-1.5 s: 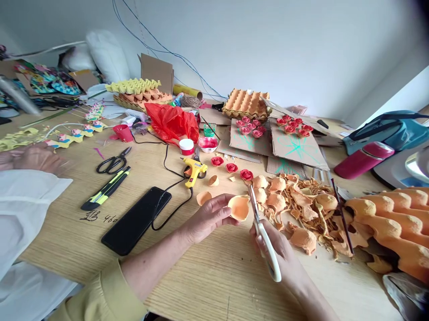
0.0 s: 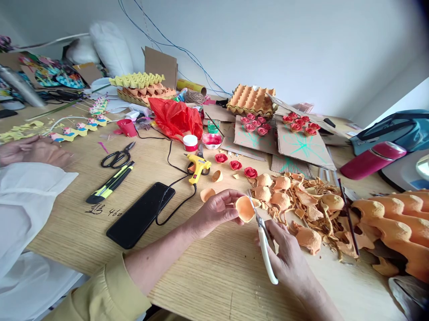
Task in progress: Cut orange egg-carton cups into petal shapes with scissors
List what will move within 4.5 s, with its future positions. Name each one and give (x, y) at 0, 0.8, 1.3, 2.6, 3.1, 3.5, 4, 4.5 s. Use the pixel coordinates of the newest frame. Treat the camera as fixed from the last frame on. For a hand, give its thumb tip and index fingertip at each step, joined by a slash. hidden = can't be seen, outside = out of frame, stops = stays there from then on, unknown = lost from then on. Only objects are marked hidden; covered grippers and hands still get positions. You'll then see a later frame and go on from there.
orange egg-carton cup: (245, 209) (245, 211) (243, 210) (245, 216) (241, 212) (242, 215) (238, 213) (211, 168)
left hand: (240, 214)/(245, 201) (244, 217)/(245, 205) (243, 211)/(244, 204) (244, 213)/(245, 208) (237, 203)/(241, 206) (241, 207)/(242, 210) (235, 202)/(238, 208) (211, 173)/(211, 158)

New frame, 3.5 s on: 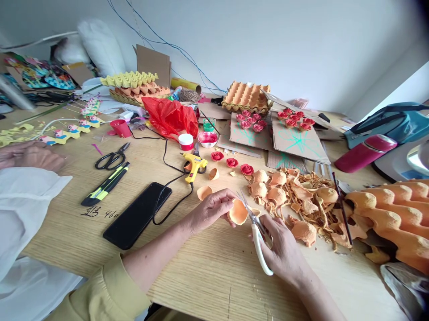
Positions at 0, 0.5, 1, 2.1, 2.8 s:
white-handled scissors: (256, 231) (255, 232) (260, 224) (254, 237) (256, 217)
orange egg-carton cup: (237, 211) (234, 209) (206, 166) (205, 192) (208, 191)
left hand: (236, 203)/(238, 206) (231, 199)/(234, 205) (206, 171)/(205, 156) (203, 198)/(209, 188) (212, 189)/(216, 175)
right hand: (251, 230)/(262, 242) (250, 234)/(263, 246) (256, 224)/(269, 238) (257, 240)/(267, 248) (254, 228)/(261, 234)

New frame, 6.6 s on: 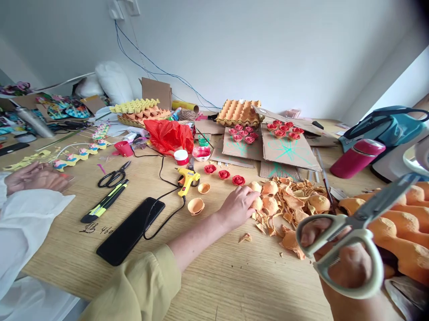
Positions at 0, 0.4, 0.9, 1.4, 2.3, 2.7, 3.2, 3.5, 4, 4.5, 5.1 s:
white-handled scissors: (355, 227) (282, 252) (276, 250) (258, 224) (255, 233) stops
orange egg-carton cup with a hole: (256, 204) (238, 199) (230, 201) (226, 203) (224, 203) (232, 216) (232, 217) (231, 214) (228, 209) (232, 217) (230, 209)
left hand: (255, 210)/(261, 198) (241, 209)/(237, 195) (227, 204)/(229, 193) (227, 211)/(227, 191) (229, 212)/(227, 193) (237, 229)/(232, 204) (239, 231)/(233, 208) (236, 227)/(232, 206) (233, 222)/(229, 204) (237, 230)/(233, 209) (230, 215)/(232, 202)
right hand: (358, 254)/(314, 234) (277, 262)/(293, 278) (273, 252)/(287, 265) (249, 228)/(252, 233) (251, 240)/(253, 239) (253, 241)/(253, 232) (249, 242)/(255, 239) (246, 242)/(259, 248) (248, 240)/(262, 252) (248, 239)/(257, 246) (246, 238)/(258, 251)

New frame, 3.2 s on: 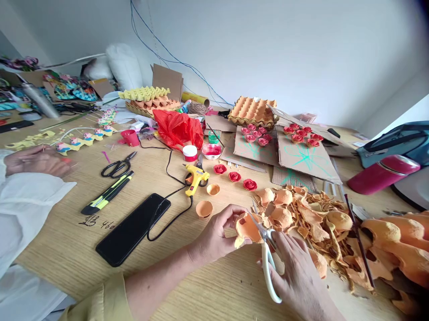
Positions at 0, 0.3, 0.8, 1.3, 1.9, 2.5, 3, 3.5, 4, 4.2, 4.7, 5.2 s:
orange egg-carton cup with a hole: (248, 228) (248, 226) (245, 220) (249, 229) (247, 220) (241, 214) (241, 219) (244, 226) (245, 226) (245, 224) (247, 227) (248, 226)
left hand: (255, 246)/(249, 218) (254, 243)/(248, 216) (251, 237)/(246, 214) (255, 245)/(249, 220) (248, 228)/(248, 211) (246, 233)/(249, 214) (251, 236)/(246, 214) (252, 247)/(250, 220) stops
right hand: (261, 256)/(268, 255) (259, 257)/(274, 265) (262, 255)/(278, 271) (261, 254)/(271, 263) (261, 253)/(273, 269) (260, 250)/(270, 267) (262, 254)/(272, 264) (264, 260)/(268, 257) (260, 258)/(275, 268) (259, 257)/(276, 270) (261, 255)/(272, 263) (260, 254)/(274, 267)

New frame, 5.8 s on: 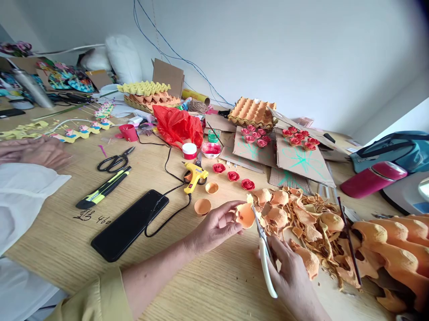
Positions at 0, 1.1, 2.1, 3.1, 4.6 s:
orange egg-carton cup with a hole: (245, 215) (244, 220) (245, 224) (247, 225) (244, 215)
left hand: (245, 225)/(247, 206) (246, 224)/(242, 213) (243, 225)/(240, 221) (248, 241)/(245, 220) (247, 229)/(246, 208)

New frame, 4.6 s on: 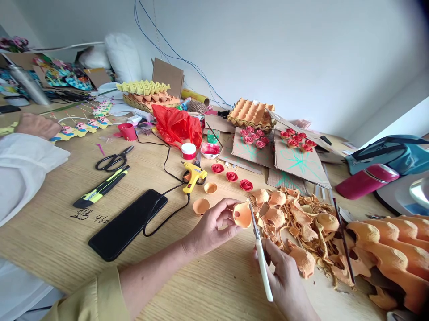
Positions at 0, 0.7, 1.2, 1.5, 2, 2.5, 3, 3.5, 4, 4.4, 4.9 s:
white-handled scissors: (259, 245) (261, 245) (261, 247) (260, 249) (260, 248) (260, 249) (258, 252) (277, 244) (279, 244) (278, 247) (273, 247)
orange egg-carton cup with a hole: (243, 215) (241, 216) (244, 225) (242, 224) (241, 221) (244, 229) (238, 227) (249, 238) (229, 198) (227, 207) (225, 206)
left hand: (245, 228)/(244, 208) (237, 216)/(242, 209) (243, 229)/(246, 217) (240, 223)/(246, 216) (236, 216)/(242, 213) (242, 224)/(245, 223) (236, 216)/(240, 222) (248, 240)/(258, 226) (230, 210)/(227, 191) (228, 215)/(230, 206) (203, 217)/(210, 200)
right hand: (252, 249)/(262, 267) (254, 252)/(263, 260) (252, 254)/(263, 261) (254, 255)/(266, 268) (254, 254)/(268, 269) (255, 255)/(265, 268) (252, 256)/(264, 272) (265, 253)/(265, 253) (269, 251)/(269, 252) (269, 254)/(270, 260) (264, 255)/(267, 260)

